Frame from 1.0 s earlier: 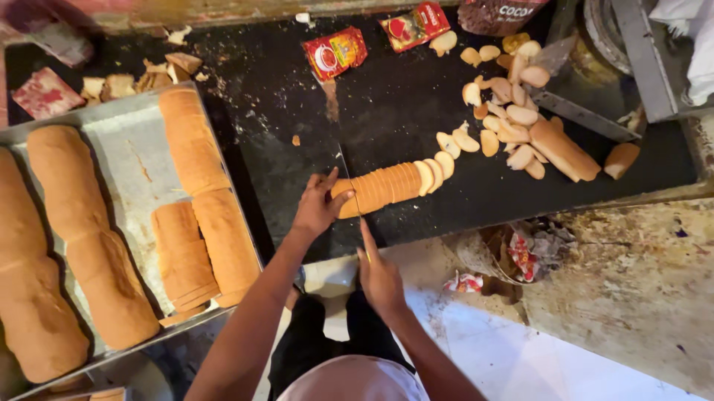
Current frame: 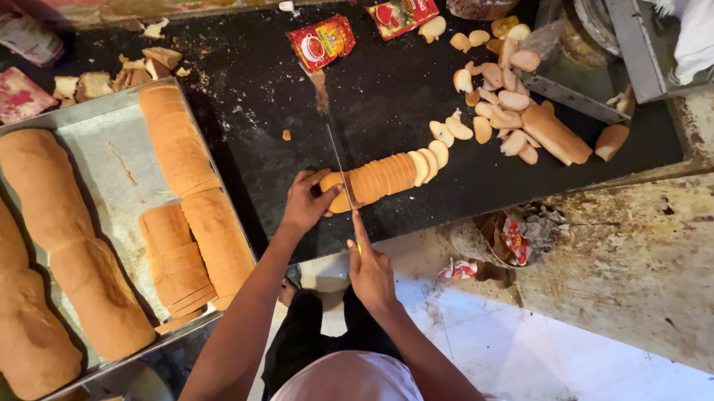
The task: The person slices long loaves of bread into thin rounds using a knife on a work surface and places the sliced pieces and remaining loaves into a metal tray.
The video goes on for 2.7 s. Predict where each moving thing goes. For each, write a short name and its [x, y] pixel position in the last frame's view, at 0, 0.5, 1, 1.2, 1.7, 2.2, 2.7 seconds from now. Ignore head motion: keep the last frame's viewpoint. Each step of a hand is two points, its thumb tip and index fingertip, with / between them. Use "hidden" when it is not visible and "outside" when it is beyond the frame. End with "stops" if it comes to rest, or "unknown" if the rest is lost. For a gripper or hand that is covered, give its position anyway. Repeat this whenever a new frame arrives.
long knife with yellow handle: [349, 195] [359, 227] [356, 217] [342, 188] [347, 212] [342, 195] [334, 197]
right hand: [351, 245]/[359, 210] [361, 280]/[370, 247] [359, 268]/[367, 237] [344, 242]/[355, 207] [349, 263]/[356, 230] [344, 249]/[353, 216] [337, 249]/[347, 214]

